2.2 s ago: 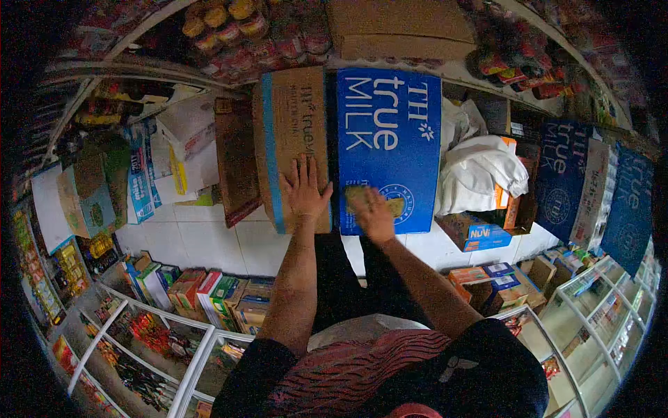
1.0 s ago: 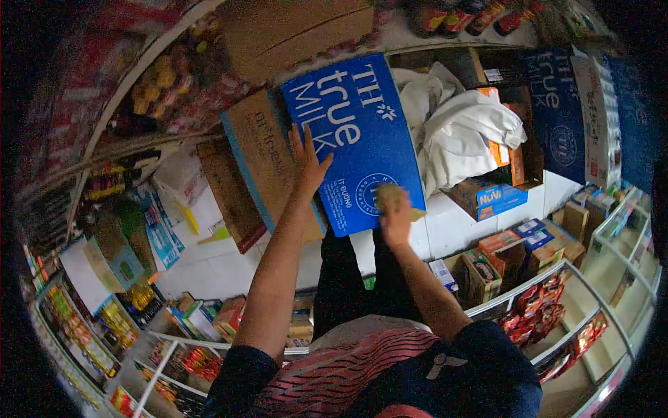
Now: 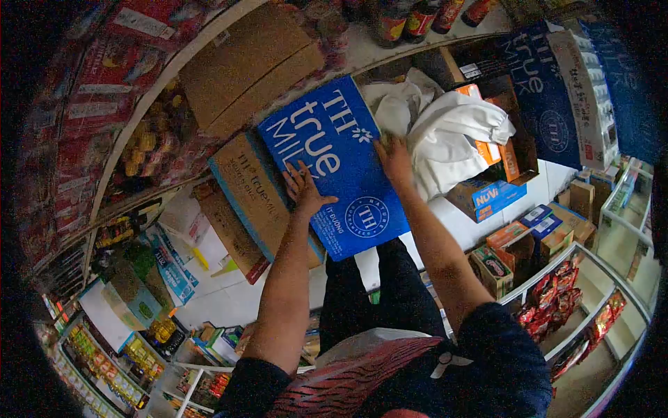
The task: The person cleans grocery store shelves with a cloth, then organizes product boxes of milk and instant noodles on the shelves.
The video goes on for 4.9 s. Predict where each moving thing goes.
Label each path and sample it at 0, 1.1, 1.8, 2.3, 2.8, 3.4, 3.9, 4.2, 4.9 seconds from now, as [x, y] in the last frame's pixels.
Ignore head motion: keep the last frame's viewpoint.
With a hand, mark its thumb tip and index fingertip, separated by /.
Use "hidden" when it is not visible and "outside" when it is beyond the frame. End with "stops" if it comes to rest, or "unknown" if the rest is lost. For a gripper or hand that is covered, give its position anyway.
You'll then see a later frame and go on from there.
olive-yellow cleaning cloth: [385, 142] [395, 163] [371, 114] [371, 115] [416, 209] [360, 259] [400, 245] [348, 268] [430, 218]
right hand: [378, 142]/[390, 131] [380, 164]/[396, 148] [351, 118]/[371, 106] [354, 120]/[375, 105] [406, 206]/[416, 202] [382, 234]/[370, 233] [410, 224]/[399, 220] [359, 245]/[346, 243] [444, 202]/[435, 197]

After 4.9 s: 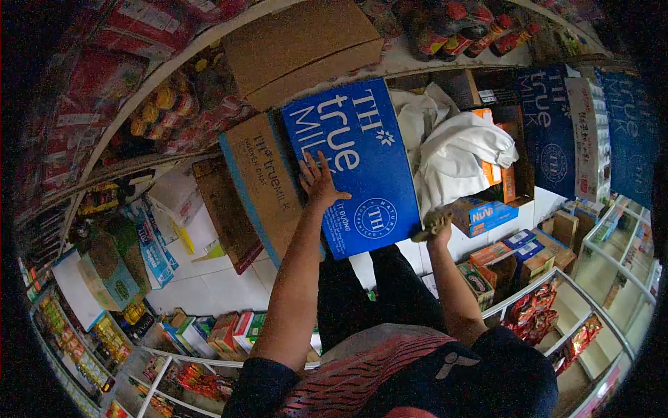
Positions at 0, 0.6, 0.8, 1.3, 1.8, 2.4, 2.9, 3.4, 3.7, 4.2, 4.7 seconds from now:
olive-yellow cleaning cloth: [431, 227] [344, 253] [359, 221] [333, 156] [325, 120] [321, 121] [339, 133] [346, 120] [320, 152] [339, 212] [356, 201]
right hand: [447, 214]/[438, 208] [334, 262]/[331, 257] [359, 232]/[356, 224] [334, 172]/[335, 151] [332, 129]/[330, 109] [323, 139]/[323, 114] [410, 166]/[409, 172] stops

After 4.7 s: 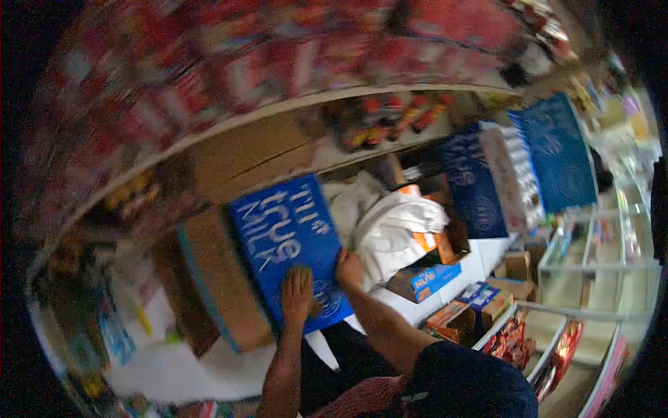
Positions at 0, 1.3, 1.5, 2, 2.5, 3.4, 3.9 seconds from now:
olive-yellow cleaning cloth: [300, 284] outside outside outside outside outside outside
left hand: [309, 290]/[310, 274] outside outside outside outside outside outside
right hand: [344, 249]/[347, 254] outside outside outside unknown

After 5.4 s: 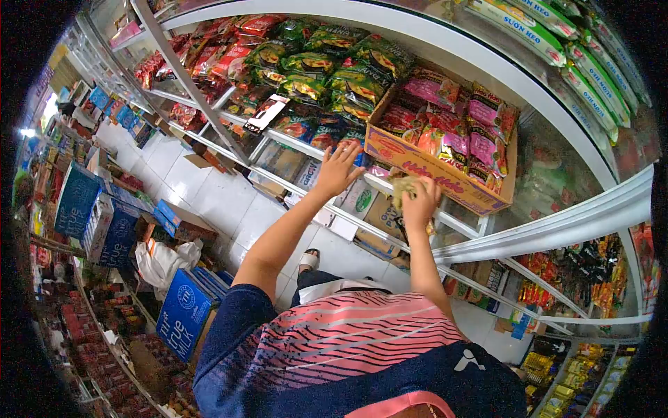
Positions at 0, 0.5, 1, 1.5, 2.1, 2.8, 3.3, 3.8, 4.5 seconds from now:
olive-yellow cleaning cloth: [407, 191] [389, 182] [442, 206] [433, 200] [359, 149] [359, 136] [361, 142] [388, 171] [439, 217]
left hand: [363, 170]/[358, 146] [357, 174]/[356, 149] [305, 125]/[296, 110] [328, 146]/[322, 133] [356, 148]/[347, 143] [360, 135]/[356, 121] [362, 147]/[360, 130] [386, 175]/[380, 159] [243, 139]/[248, 139]
right hand: [408, 191]/[412, 182] [390, 185]/[393, 178] [443, 211]/[449, 205] [436, 205]/[451, 196] [445, 200]/[443, 196] [448, 200]/[446, 194] [547, 398]/[582, 375] [482, 290]/[495, 276] [449, 219]/[456, 213]

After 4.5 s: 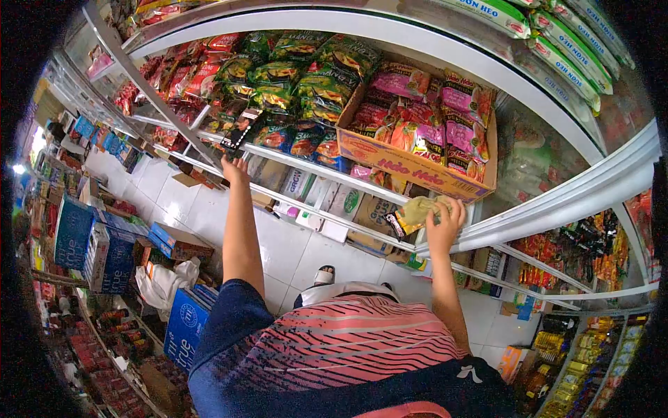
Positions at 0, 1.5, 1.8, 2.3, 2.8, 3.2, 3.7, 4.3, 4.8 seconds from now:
olive-yellow cleaning cloth: [422, 211] [425, 206] [425, 206] [378, 180] [416, 195] [382, 192] [350, 181] [348, 181] [428, 210]
left hand: [221, 156]/[227, 155] [269, 126]/[258, 121] [260, 119]/[249, 114] [323, 160]/[321, 145] [341, 168]/[336, 149] [340, 169]/[334, 150] [341, 170]/[335, 151] [339, 169]/[334, 151] [219, 145]/[229, 144]
right hand: [432, 213]/[438, 206] [425, 208]/[427, 207] [425, 208]/[429, 207] [375, 191]/[378, 188] [414, 202]/[415, 201] [382, 191]/[382, 188] [351, 186]/[350, 181] [348, 184]/[348, 179] [433, 209]/[433, 209]

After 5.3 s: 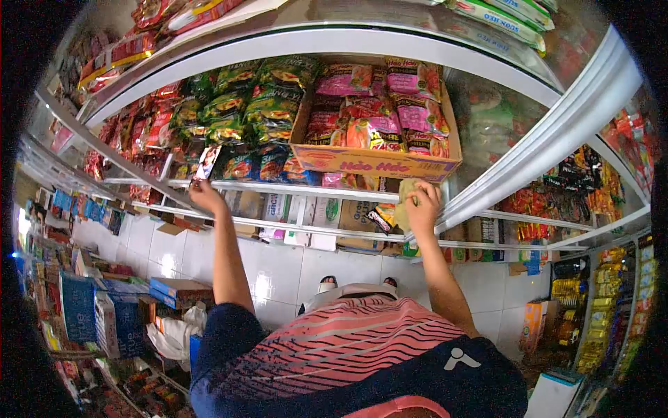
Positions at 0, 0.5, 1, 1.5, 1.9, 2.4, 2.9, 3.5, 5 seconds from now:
olive-yellow cleaning cloth: [408, 199] [380, 187] [397, 185] [330, 270] [270, 342] [208, 362] [157, 312] [117, 217] [121, 171]
black smartphone: [206, 166] [205, 167] [205, 167] [205, 167] [205, 167] [205, 167] [205, 167] [205, 167] [197, 185]
left hand: [202, 180]/[197, 181] [323, 191]/[313, 175] [324, 191]/[315, 174] [317, 269]/[319, 256] [259, 337]/[265, 325] [208, 363]/[205, 358] [153, 310]/[152, 305] [117, 218]/[117, 216] [122, 179]/[122, 174]
right hand: [412, 199]/[412, 197] [384, 189]/[382, 188] [398, 190]/[398, 188] [334, 269]/[331, 263] [268, 341]/[261, 337] [207, 360]/[194, 355] [148, 307]/[145, 305] [121, 207]/[118, 203] [205, 190]/[209, 191]

